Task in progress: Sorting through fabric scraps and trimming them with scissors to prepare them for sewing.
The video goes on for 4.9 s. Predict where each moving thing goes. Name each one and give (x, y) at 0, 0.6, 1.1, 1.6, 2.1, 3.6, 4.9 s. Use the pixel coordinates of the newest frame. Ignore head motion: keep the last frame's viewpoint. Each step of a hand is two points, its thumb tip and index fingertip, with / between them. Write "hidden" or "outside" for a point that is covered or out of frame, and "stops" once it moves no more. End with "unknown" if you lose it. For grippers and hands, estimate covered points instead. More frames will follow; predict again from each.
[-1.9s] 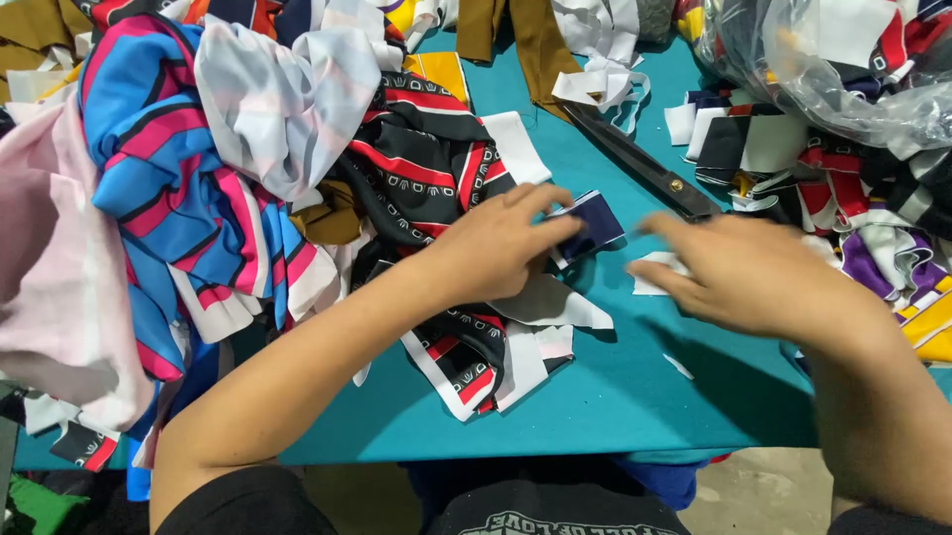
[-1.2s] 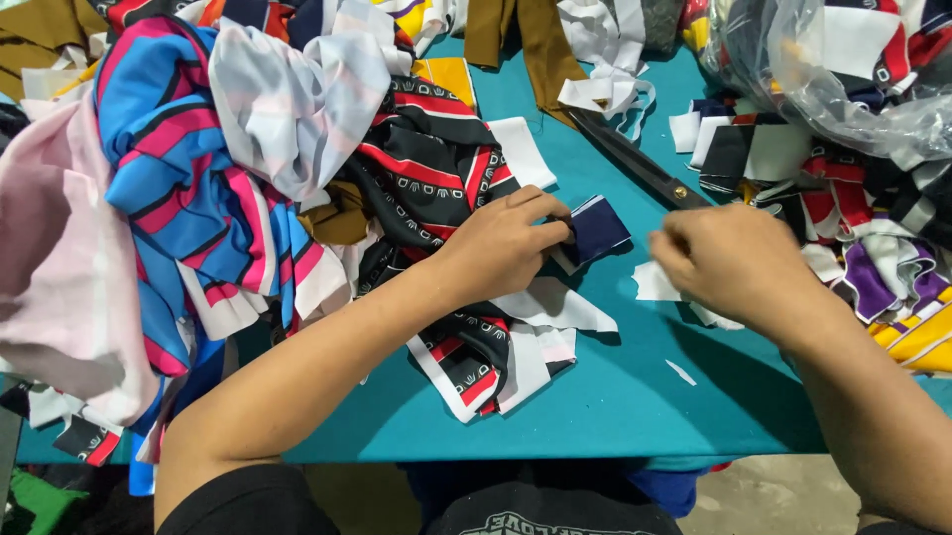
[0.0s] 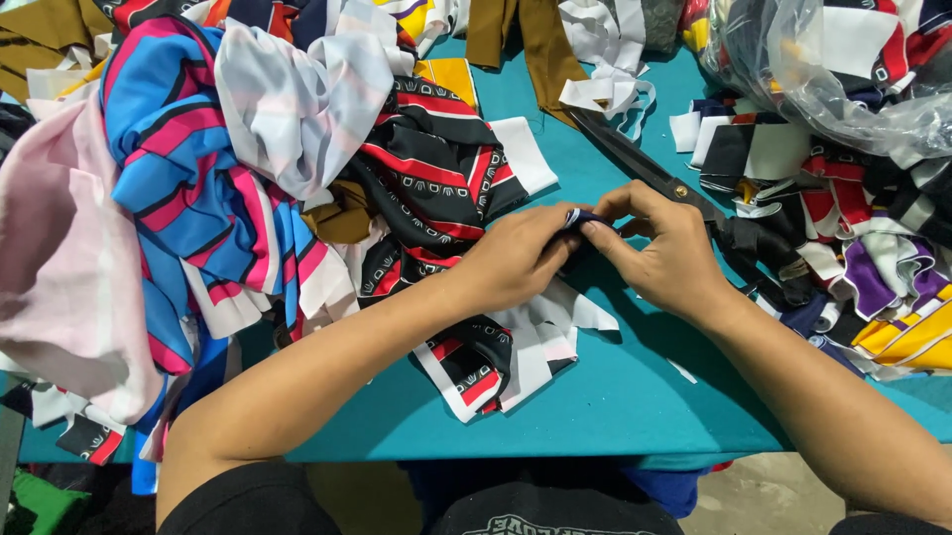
left hand: (577, 243)/(592, 219) (561, 209)/(567, 209) (567, 217)/(580, 210) (566, 214)/(575, 209) (557, 225)/(565, 200) (577, 212)/(587, 216) (587, 234)/(592, 235)
right hand: (585, 222)/(590, 213) (589, 219)/(588, 217) (581, 229)/(582, 217) (601, 219)/(587, 212) (599, 226)/(591, 190) (594, 221)/(603, 203) unknown

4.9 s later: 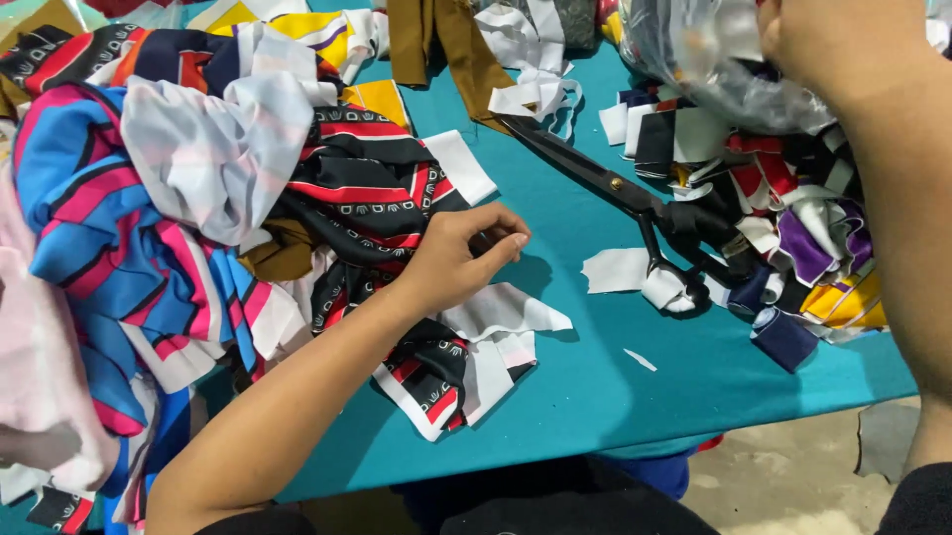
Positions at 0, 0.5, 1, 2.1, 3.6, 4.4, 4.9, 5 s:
black and red patterned fabric: (372, 205) (372, 205) (372, 205) (372, 205) (412, 171) (366, 178) (395, 185) (393, 189)
left hand: (523, 240)/(529, 240) (528, 253)/(530, 249) (530, 264)/(530, 259) (581, 150)/(593, 161) (426, 208)/(413, 151) (468, 183)/(494, 161) (416, 85)/(394, 94) (392, 61)/(380, 83)

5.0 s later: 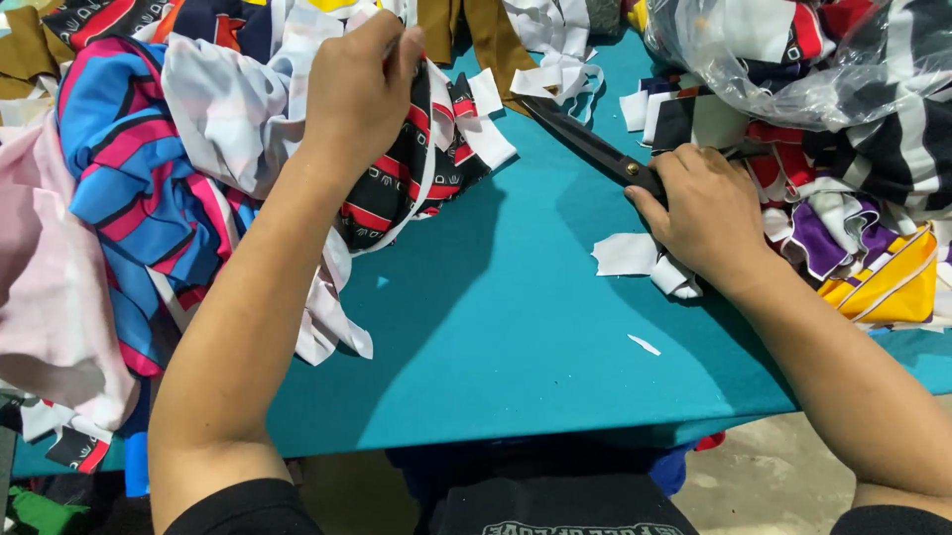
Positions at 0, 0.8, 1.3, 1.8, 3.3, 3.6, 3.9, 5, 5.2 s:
black and white fabric scrap: (696, 122) (696, 122) (686, 124) (676, 134) (692, 170) (679, 195) (716, 188) hidden hidden
left hand: (420, 35)/(407, 57) (575, 99)/(586, 76) (628, 129)/(660, 76) (657, 155)/(688, 113) (650, 181)/(664, 182) (670, 120)/(678, 95) (671, 152)/(678, 138) (713, 138)/(709, 135) (681, 124)/(691, 128)
right hand: (631, 191)/(657, 171) (680, 160)/(692, 134) (689, 156)/(704, 105) (692, 146)/(696, 129) (729, 190)/(711, 143) (684, 200)/(699, 180) (734, 183)/(736, 161) (706, 175)/(731, 163) (711, 173)/(746, 150)

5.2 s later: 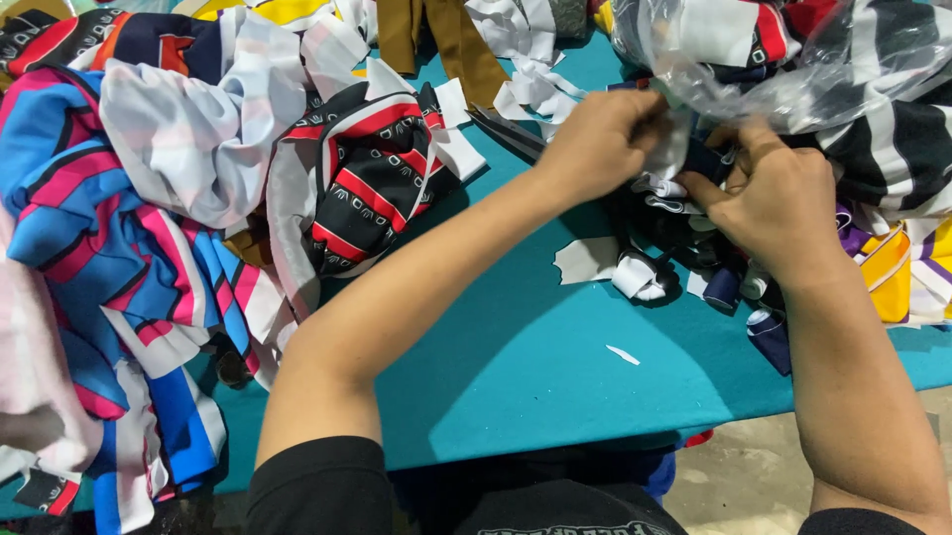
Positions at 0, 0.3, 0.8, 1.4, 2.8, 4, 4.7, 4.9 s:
navy, orange and white striped fabric strip: (672, 149) (634, 147) (498, 96) (528, 232) (529, 268) (531, 189) (496, 212) (505, 232)
left hand: (650, 129)/(660, 132) (610, 112)/(586, 129) (423, 67)/(425, 22) (563, 357)/(538, 351) (517, 235)/(518, 203) (448, 142)/(428, 65) (416, 144)/(412, 57) (451, 154)/(386, 52)
right hand: (684, 176)/(717, 151) (666, 178)/(696, 160) (667, 177)/(694, 148) (560, 214)/(511, 189) (516, 209)/(510, 221) (550, 223)/(567, 166) (548, 257)/(530, 257) (556, 292)/(531, 283)

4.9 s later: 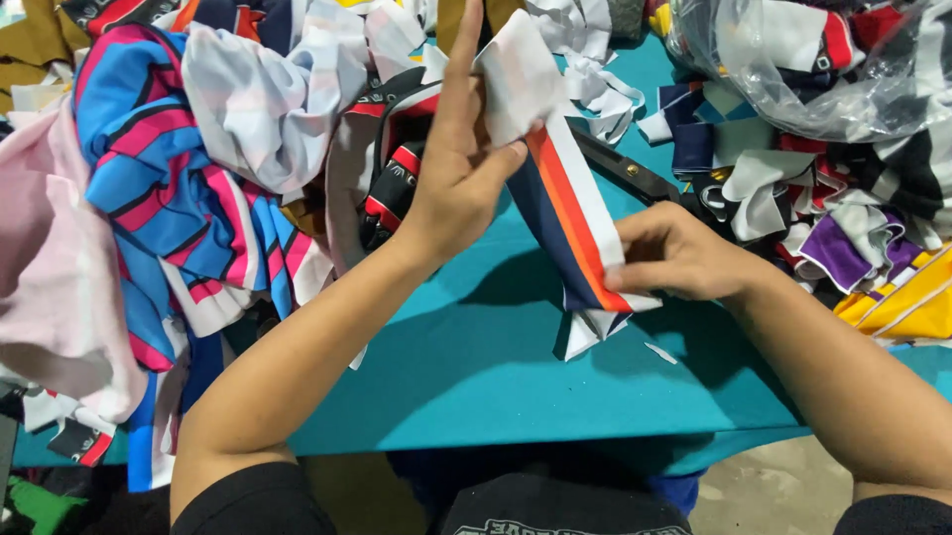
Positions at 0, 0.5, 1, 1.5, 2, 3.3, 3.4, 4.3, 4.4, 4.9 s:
navy, orange and white striped fabric strip: (568, 215) (599, 203) (626, 201) (571, 197) (591, 241) (596, 228) (589, 213) (547, 180) (534, 202) (591, 295)
left hand: (521, 135)/(481, 27) (541, 180)/(550, 106) (584, 210)/(607, 144) (505, 135)/(527, 128) (603, 258)/(596, 238) (576, 190)/(598, 178) (568, 179)/(586, 172) (485, 123)/(477, 126) (454, 152)/(458, 131) (598, 285)/(604, 212)
right hand: (612, 279)/(585, 270) (648, 260)/(595, 193) (625, 224)/(608, 195) (618, 237)/(587, 239) (575, 295)/(560, 223) (605, 247)/(583, 240) (603, 229)/(582, 216) (616, 261)/(578, 222) (604, 261)/(579, 246) (588, 282)/(580, 289)

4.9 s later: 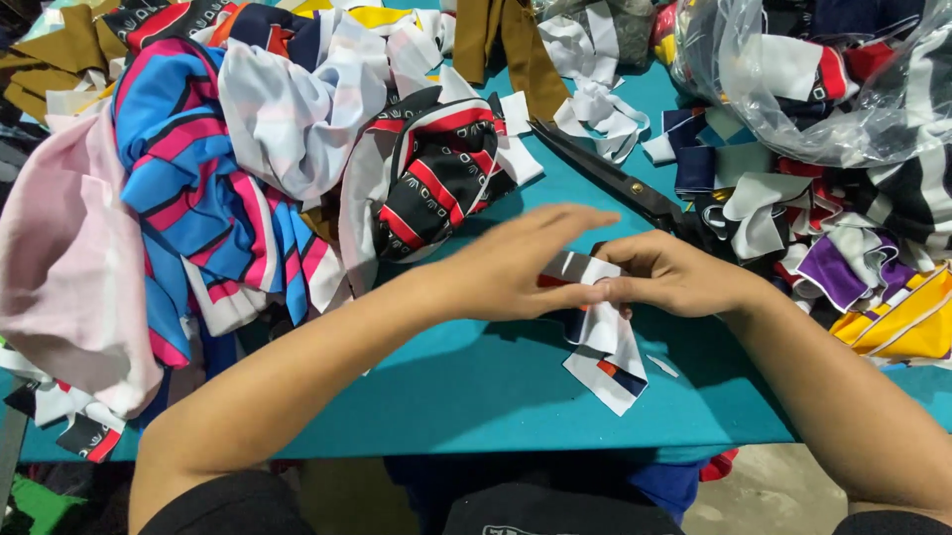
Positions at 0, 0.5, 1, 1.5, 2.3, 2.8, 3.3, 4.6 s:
navy, orange and white striped fabric strip: (595, 305) (557, 315) (535, 279) (532, 273) (548, 252) (560, 251) (563, 245) (577, 266)
left hand: (602, 294)/(609, 225) (537, 300)/(518, 300) (493, 264)/(489, 259) (506, 265)/(514, 232) (543, 230)/(546, 228) (561, 233)/(562, 220) (546, 233)/(551, 219) (613, 221)/(614, 189)
right hand: (592, 293)/(584, 300) (604, 310)/(603, 309) (602, 263)/(597, 280) (625, 281)/(604, 244) (677, 166)/(657, 160) (678, 170)/(669, 167) (659, 169)/(645, 180) (611, 227)/(600, 221)

